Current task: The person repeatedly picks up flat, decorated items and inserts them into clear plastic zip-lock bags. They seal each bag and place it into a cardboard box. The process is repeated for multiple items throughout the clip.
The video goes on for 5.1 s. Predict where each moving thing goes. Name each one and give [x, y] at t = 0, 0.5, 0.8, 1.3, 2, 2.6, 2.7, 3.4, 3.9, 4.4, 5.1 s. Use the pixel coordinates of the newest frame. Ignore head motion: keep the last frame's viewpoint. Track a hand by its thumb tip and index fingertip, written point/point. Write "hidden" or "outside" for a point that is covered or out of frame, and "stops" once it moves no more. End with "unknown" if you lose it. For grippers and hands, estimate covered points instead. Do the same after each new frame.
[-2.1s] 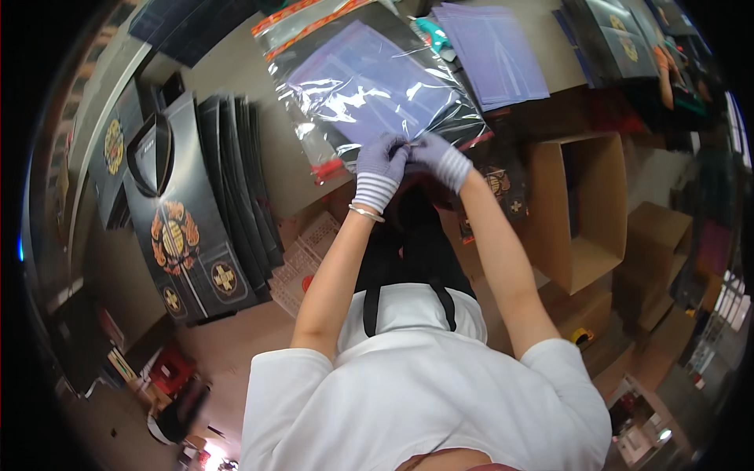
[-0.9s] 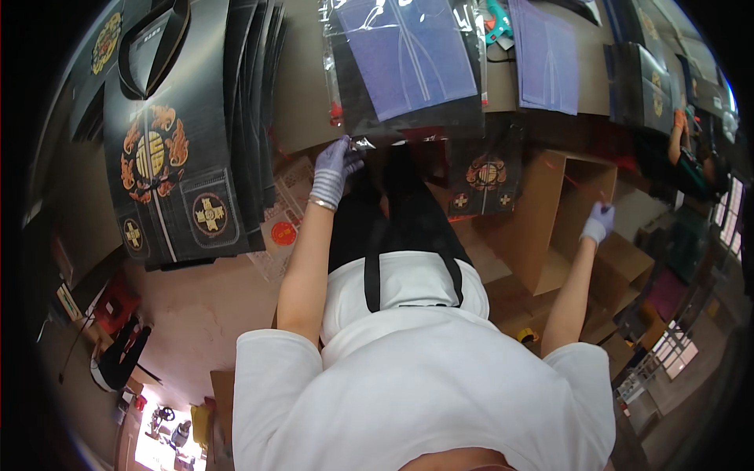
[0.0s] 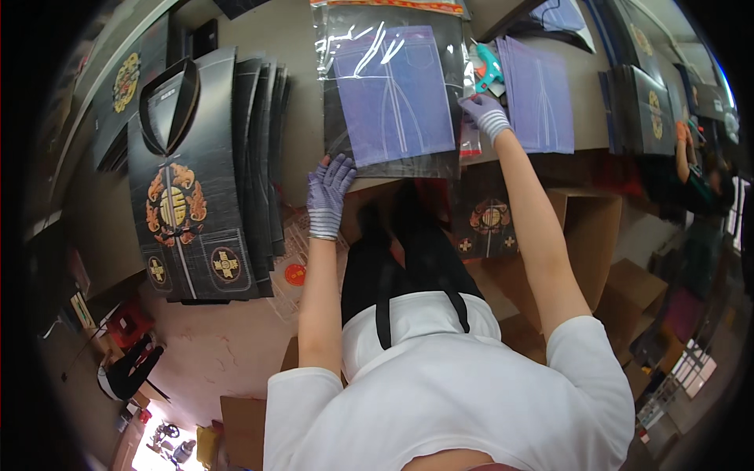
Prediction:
clear bag with black paper shirt: [389, 88] [457, 99] [570, 238] [511, 238] [485, 214] [508, 233] stops
purple paper trousers: [392, 94] [453, 120] [573, 259] [537, 235] [489, 206] [485, 234] stops
black paper shirt with gold emblem: [186, 188] [186, 188] [186, 188] [186, 188] [186, 188] [190, 181] [176, 189] [382, 174] [562, 150] [566, 188] [460, 198]
clear plastic bag with red trim: hidden hidden [379, 90] [379, 90] [379, 90] [379, 90] [379, 90] [379, 90] [379, 90] [389, 75] [383, 71]
left hand: [305, 174]/[327, 159] [334, 177]/[350, 171] [365, 226]/[374, 225] [353, 254]/[361, 250] [149, 234]/[132, 228] [126, 201]/[121, 207] [111, 220]/[109, 220] [277, 284]/[261, 255] [485, 171]/[497, 157] [382, 142]/[384, 140] [344, 77]/[340, 76]
right hand: [455, 102]/[464, 109] [551, 165]/[555, 146] [612, 269]/[613, 257] [557, 265]/[551, 255] [448, 200]/[447, 200] [286, 206]/[287, 191] [252, 212]/[263, 188] [485, 173]/[582, 113] [580, 319]/[582, 275] [556, 272]/[562, 266] [484, 286]/[493, 278]

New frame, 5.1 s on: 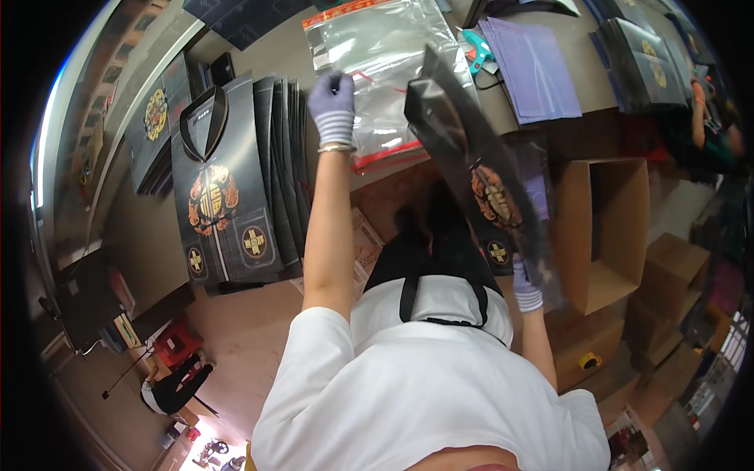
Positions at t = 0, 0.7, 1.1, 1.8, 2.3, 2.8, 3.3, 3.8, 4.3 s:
black paper shirt with gold emblem: [483, 177] [477, 187] [486, 179] [450, 174] [440, 177] [457, 162] [457, 183] [455, 188] [457, 181]
clear plastic bag with red trim: [383, 65] [376, 63] [381, 67] [392, 67] [397, 67] [414, 83] [412, 87] [418, 105] [449, 168]
left hand: [350, 77]/[348, 77] [386, 124]/[381, 120] [361, 140]/[358, 137] [376, 129]/[375, 133] [377, 131]/[371, 131] [369, 162]/[368, 156] [375, 128]/[376, 127] [381, 167]/[382, 162] [407, 266]/[410, 261]
right hand: [514, 258]/[523, 250] [512, 256]/[516, 238] [517, 253]/[520, 236] [510, 268]/[506, 274] [486, 99]/[488, 98] [519, 134]/[520, 125] [509, 120]/[511, 110] [511, 148]/[511, 142] [518, 257]/[514, 255]

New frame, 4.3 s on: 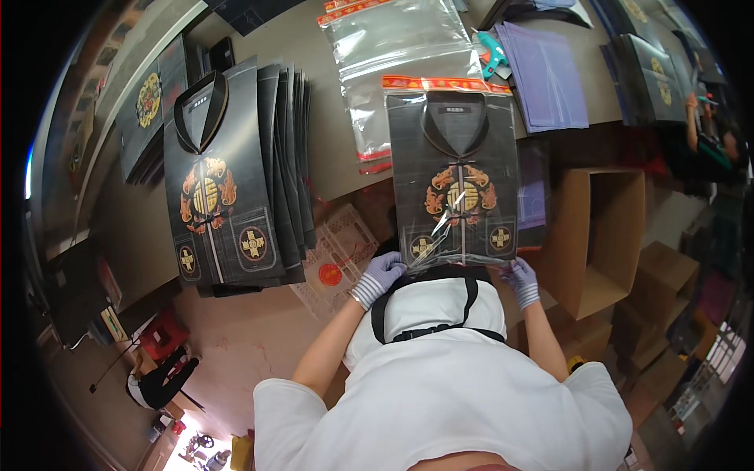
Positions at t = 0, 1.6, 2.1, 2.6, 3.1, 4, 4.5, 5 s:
black paper shirt with gold emblem: [456, 183] [430, 72] [428, 90] [427, 109] [431, 114] [426, 115] stops
clear plastic bag with red trim: [454, 171] [430, 72] [428, 90] [427, 109] [431, 114] [426, 115] stops
purple paper trousers: [545, 78] [574, 166] [445, 91] [422, 118] [429, 121] [417, 120] [421, 116] [422, 115]
left hand: [404, 266]/[407, 261] [451, 118]/[448, 116] [442, 146]/[442, 139] [386, 182]/[402, 187] [395, 193]/[398, 192] [385, 187]/[388, 186] [385, 190]/[387, 188] [379, 185]/[383, 184]
right hand: [512, 261]/[508, 258] [562, 237]/[559, 233] [454, 154]/[445, 148] [416, 193]/[414, 183] [446, 206]/[442, 200] [434, 186]/[433, 179] [430, 179]/[428, 172] [391, 191]/[392, 184]

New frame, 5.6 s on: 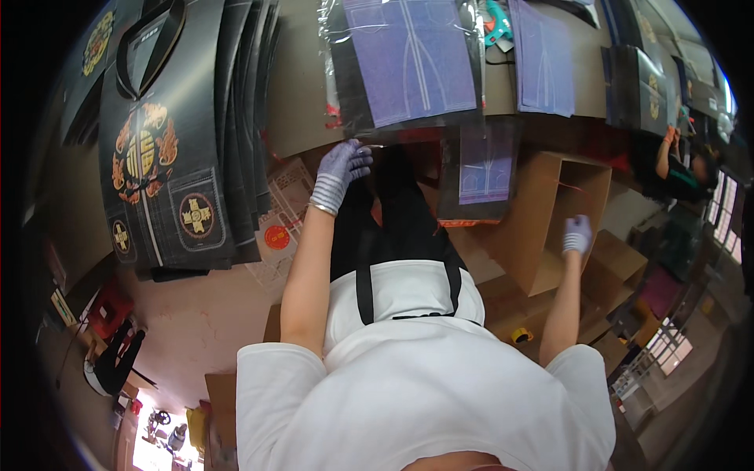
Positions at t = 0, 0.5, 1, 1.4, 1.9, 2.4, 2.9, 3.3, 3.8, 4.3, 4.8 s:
black paper shirt with gold emblem: [406, 59] [399, 43] [405, 35] [558, 186] [486, 168] [557, 239] stops
clear plastic bag with red trim: [406, 59] [399, 43] [405, 35] [558, 186] [486, 168] [557, 239] stops
purple paper trousers: [412, 59] [400, 44] [395, 35] [570, 218] hidden hidden hidden hidden hidden hidden hidden
black paper shirt with gold emblem: [159, 141] [159, 141] [159, 141] [159, 141] [152, 142] [175, 317] [567, 145] [522, 179] [484, 158] [467, 179] [479, 159]
clear plastic bag with red trim: hidden hidden hidden [406, 25] [406, 25] [406, 25] [403, 24] [387, 18] outside [392, 12] [392, 12]
left hand: [351, 142]/[361, 143] [307, 110]/[337, 97] [304, 110]/[328, 98] [327, 106]/[344, 102] [206, 118]/[172, 101] unknown
right hand: [570, 217]/[575, 217] [451, 116]/[442, 116] [461, 29]/[461, 28] [607, 245]/[606, 225] [457, 178]/[464, 162] [296, 325]/[268, 258] [559, 225]/[564, 218] [529, 267]/[538, 258] [502, 246]/[509, 237] [522, 243]/[521, 220] [518, 229]/[517, 210]

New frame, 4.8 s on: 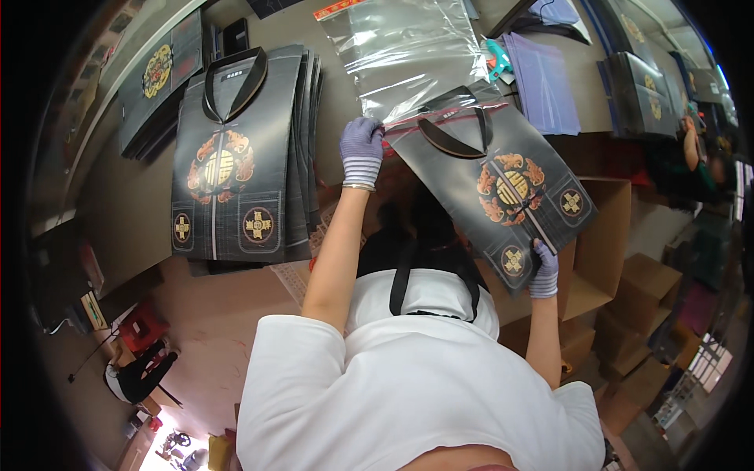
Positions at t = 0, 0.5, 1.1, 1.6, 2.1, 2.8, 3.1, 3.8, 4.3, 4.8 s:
black paper shirt with gold emblem: [497, 183] [485, 174] [447, 169] [437, 178] [437, 170] [414, 103] [482, 52] [431, 77] [430, 74] [450, 64]
clear plastic bag with red trim: [410, 61] [424, 66] [423, 67] [422, 74] [426, 111] [414, 93] [478, 51] [440, 75] [439, 72] [455, 63]
purple paper trousers: [544, 85] [544, 85] [544, 85] [544, 85] [544, 85] [544, 85] [545, 86] [548, 89] [578, 143] [544, 191]
left hand: [380, 129]/[378, 125] [403, 146]/[401, 141] [393, 123]/[380, 129] [370, 133]/[371, 133] [387, 211]/[390, 214] [464, 236]/[482, 227] [475, 209]/[493, 194] [427, 154]/[430, 146] [443, 116]/[441, 117] [468, 106]/[465, 102]
right hand: [537, 242]/[536, 226] [514, 240]/[514, 230] [512, 113]/[510, 110] [495, 129]/[497, 129] [503, 180]/[503, 179] [504, 158]/[489, 167] [590, 139]/[585, 123] [543, 128]/[534, 140] [575, 199]/[569, 195] [522, 265]/[520, 268]

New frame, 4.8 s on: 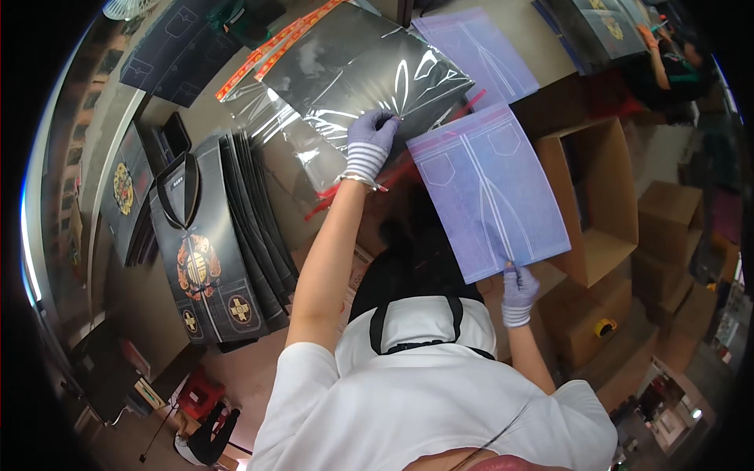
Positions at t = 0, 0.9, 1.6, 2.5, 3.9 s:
black paper shirt with gold emblem: [365, 80] [364, 107] [374, 124] [364, 126] [537, 197]
clear plastic bag with red trim: [365, 80] [364, 107] [374, 124] [364, 126] [537, 197]
purple paper trousers: [489, 194] [375, 119] [340, 114] [338, 114] [529, 216]
left hand: [394, 120]/[391, 116] [401, 153]/[399, 147] [335, 213]/[354, 209] [345, 206]/[358, 207] [315, 184]/[319, 173]
right hand: [506, 266]/[506, 267] [420, 165]/[416, 164] [357, 206]/[352, 201] [473, 236]/[464, 226] [523, 188]/[517, 188]

